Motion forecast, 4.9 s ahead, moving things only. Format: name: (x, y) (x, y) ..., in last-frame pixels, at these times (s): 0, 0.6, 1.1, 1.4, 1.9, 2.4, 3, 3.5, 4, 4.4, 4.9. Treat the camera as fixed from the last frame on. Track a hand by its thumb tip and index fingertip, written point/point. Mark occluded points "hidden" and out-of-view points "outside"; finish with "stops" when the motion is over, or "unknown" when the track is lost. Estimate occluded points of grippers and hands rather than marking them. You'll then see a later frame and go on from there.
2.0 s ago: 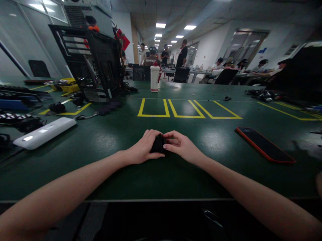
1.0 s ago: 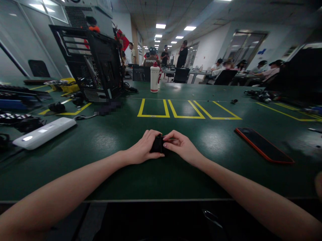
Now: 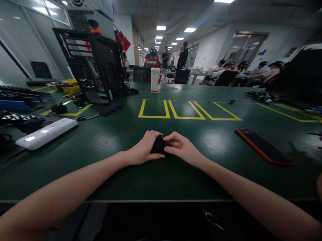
black round plastic housing: (158, 145) (157, 144) (158, 145) (158, 145) (158, 145) (158, 145) (156, 142) (150, 134) (138, 124) (163, 157) (180, 173)
black plastic ring: hidden hidden hidden hidden hidden hidden (165, 144) (165, 142) (177, 133) (170, 157) hidden
left hand: (164, 157)/(164, 138) (164, 156)/(164, 137) (163, 157)/(164, 137) (164, 157)/(164, 137) (164, 157)/(163, 137) (164, 157)/(163, 138) (162, 152)/(160, 136) (155, 140)/(152, 128) (144, 129)/(140, 119) (170, 167)/(176, 143) (184, 193)/(186, 173)
right hand: (165, 150)/(166, 142) (165, 149)/(166, 141) (165, 152)/(165, 142) (165, 149)/(164, 139) (164, 148)/(165, 140) (165, 150)/(165, 142) (168, 151)/(167, 140) (167, 150)/(167, 134) (178, 138)/(177, 127) (173, 165)/(168, 149) (190, 184)/(185, 169)

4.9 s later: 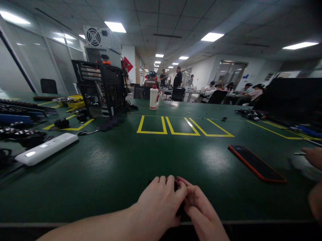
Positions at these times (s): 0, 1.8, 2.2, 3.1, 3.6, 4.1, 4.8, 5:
black round plastic housing: (176, 191) hidden (81, 165) (163, 146) (163, 147) (161, 149) stops
right hand: (185, 202)/(180, 186) (231, 182)/(230, 178) (211, 175)/(207, 171) (168, 150)/(167, 144) (170, 148)/(167, 143) (167, 155)/(166, 147) (168, 157)/(168, 148) (168, 157)/(168, 148)

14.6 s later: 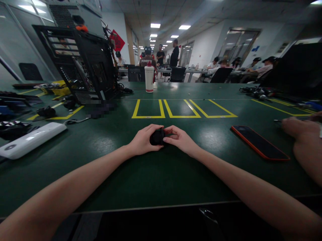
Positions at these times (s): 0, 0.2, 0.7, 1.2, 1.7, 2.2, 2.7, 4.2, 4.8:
black round plastic housing: (156, 137) (157, 137) (156, 138) (146, 142) (146, 140) (146, 141) stops
left hand: (162, 146)/(165, 128) (162, 147)/(165, 128) (160, 147)/(163, 129) (151, 150)/(154, 131) (151, 149)/(153, 130) (152, 150)/(155, 130) stops
right hand: (164, 140)/(164, 133) (165, 142)/(164, 133) (162, 143)/(162, 134) (154, 141)/(153, 136) (153, 144)/(154, 136) (154, 145)/(154, 136) (155, 144)/(155, 135) stops

